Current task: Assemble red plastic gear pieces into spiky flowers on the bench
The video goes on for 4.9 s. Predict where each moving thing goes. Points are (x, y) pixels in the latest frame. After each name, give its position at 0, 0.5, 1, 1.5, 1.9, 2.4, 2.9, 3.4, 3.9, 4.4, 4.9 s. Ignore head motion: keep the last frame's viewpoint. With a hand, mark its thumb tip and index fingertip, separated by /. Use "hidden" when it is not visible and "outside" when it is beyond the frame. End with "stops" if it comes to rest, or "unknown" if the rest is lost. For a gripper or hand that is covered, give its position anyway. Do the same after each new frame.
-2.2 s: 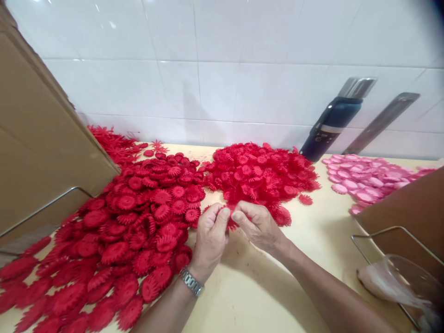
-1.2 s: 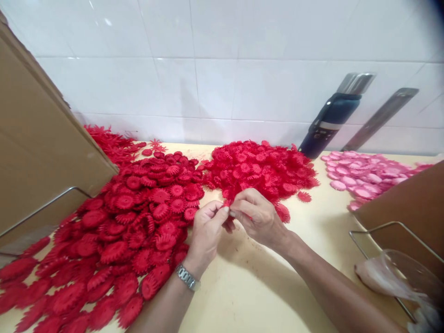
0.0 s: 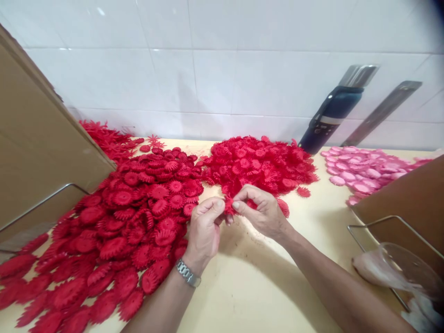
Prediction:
red spiky flower piece stack: (229, 207) (225, 209) (221, 207) (230, 200) (233, 210) (233, 212) (231, 207) (228, 211) (232, 242) (232, 242) (281, 228)
left hand: (226, 201)/(229, 211) (224, 198)/(223, 212) (216, 195)/(214, 210) (230, 205)/(234, 193) (229, 202)/(227, 208) (221, 199)/(224, 210) (228, 202)/(225, 202) (223, 202)/(219, 204) (217, 198)/(216, 200) (223, 200)/(221, 201) (240, 210)/(241, 209)
right hand: (233, 204)/(235, 210) (243, 196)/(246, 204) (250, 193)/(255, 199) (250, 193)/(251, 199) (238, 205)/(234, 203) (236, 196)/(247, 207) (234, 200)/(234, 211) (233, 204)/(240, 213) (264, 176)/(261, 165) (257, 205)/(258, 215) (282, 229)/(278, 234)

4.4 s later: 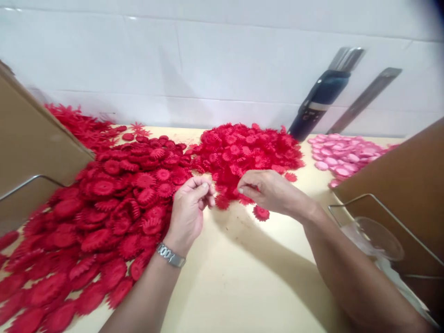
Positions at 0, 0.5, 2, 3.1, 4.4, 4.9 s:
red spiky flower piece stack: (262, 213) (268, 210) (226, 198) (225, 196) (235, 192) (222, 202)
left hand: (211, 185)/(209, 187) (228, 195)/(230, 193) (226, 192)/(218, 211) (221, 192)/(215, 202) (229, 202)/(231, 194) (211, 184)/(206, 189)
right hand: (246, 190)/(247, 199) (269, 211)/(265, 216) (230, 200)/(231, 195) (250, 180)/(253, 186) (235, 193)/(243, 199) (230, 199)/(226, 196)

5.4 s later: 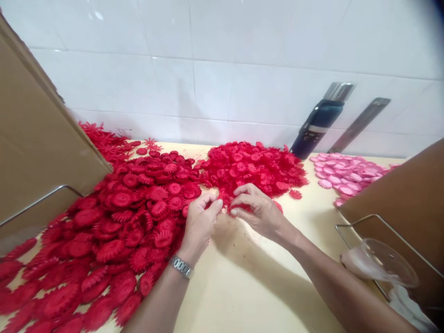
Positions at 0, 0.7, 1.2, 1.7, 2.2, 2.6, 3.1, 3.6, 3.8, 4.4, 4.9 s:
left hand: (224, 201)/(221, 210) (229, 206)/(228, 200) (230, 202)/(229, 200) (226, 200)/(222, 209) (225, 197)/(215, 216) (226, 202)/(220, 213) (229, 201)/(227, 202) (223, 197)/(222, 206) (221, 198)/(222, 198) (207, 195)/(203, 200) (219, 205)/(220, 195)
right hand: (230, 212)/(229, 214) (256, 161)/(256, 150) (232, 200)/(231, 203) (231, 202)/(233, 212) (230, 204)/(231, 205) (240, 194)/(243, 203) (233, 199)/(239, 211) (233, 196)/(238, 203) (233, 194)/(245, 206) (240, 189)/(247, 200) (221, 198)/(213, 194)

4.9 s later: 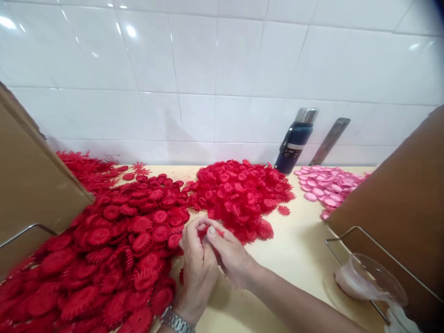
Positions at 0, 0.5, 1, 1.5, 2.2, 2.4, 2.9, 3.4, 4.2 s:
red gear-shaped flower piece: (205, 229) (205, 229) (205, 229) (205, 226) (347, 248) (374, 264) (361, 270) (366, 267) (296, 245)
left hand: (206, 233)/(207, 222) (213, 239)/(200, 209) (126, 223)/(116, 213) (175, 216)/(181, 216) (230, 230)/(229, 232) (232, 232)/(231, 233) (230, 236)/(230, 236) (231, 235)/(231, 236) (254, 241)/(264, 243)
right hand: (206, 227)/(198, 222) (218, 203)/(215, 202) (210, 198)/(210, 195) (205, 231)/(208, 233) (366, 260)/(357, 259) (384, 269)/(388, 278) (375, 276)/(385, 291) (383, 269)/(375, 271) (316, 259)/(307, 258)

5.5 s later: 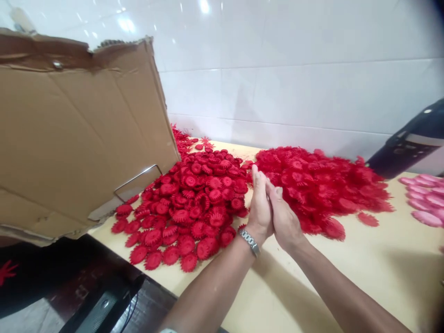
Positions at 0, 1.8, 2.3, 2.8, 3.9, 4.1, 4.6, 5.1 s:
left hand: (258, 174)/(255, 165) (242, 177)/(252, 166) unknown
right hand: (274, 186)/(258, 173) (263, 182)/(259, 171) (269, 170)/(264, 160) (283, 166)/(266, 172) (261, 180)/(258, 167) (265, 176)/(260, 164) (269, 175)/(265, 163) (274, 168)/(271, 157)

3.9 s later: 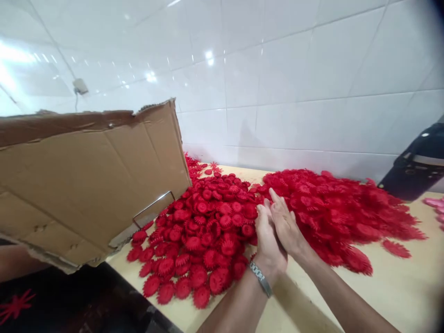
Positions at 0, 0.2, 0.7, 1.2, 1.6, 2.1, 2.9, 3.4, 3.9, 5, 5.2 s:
right hand: (272, 207)/(267, 193) (275, 203)/(269, 189) (279, 201)/(274, 188) (283, 194)/(279, 182) (316, 187)/(286, 192) (302, 227)/(295, 212) (294, 196)/(279, 186) (293, 209)/(284, 191) (293, 212)/(284, 193) (314, 199)/(301, 192) (307, 214)/(299, 199)

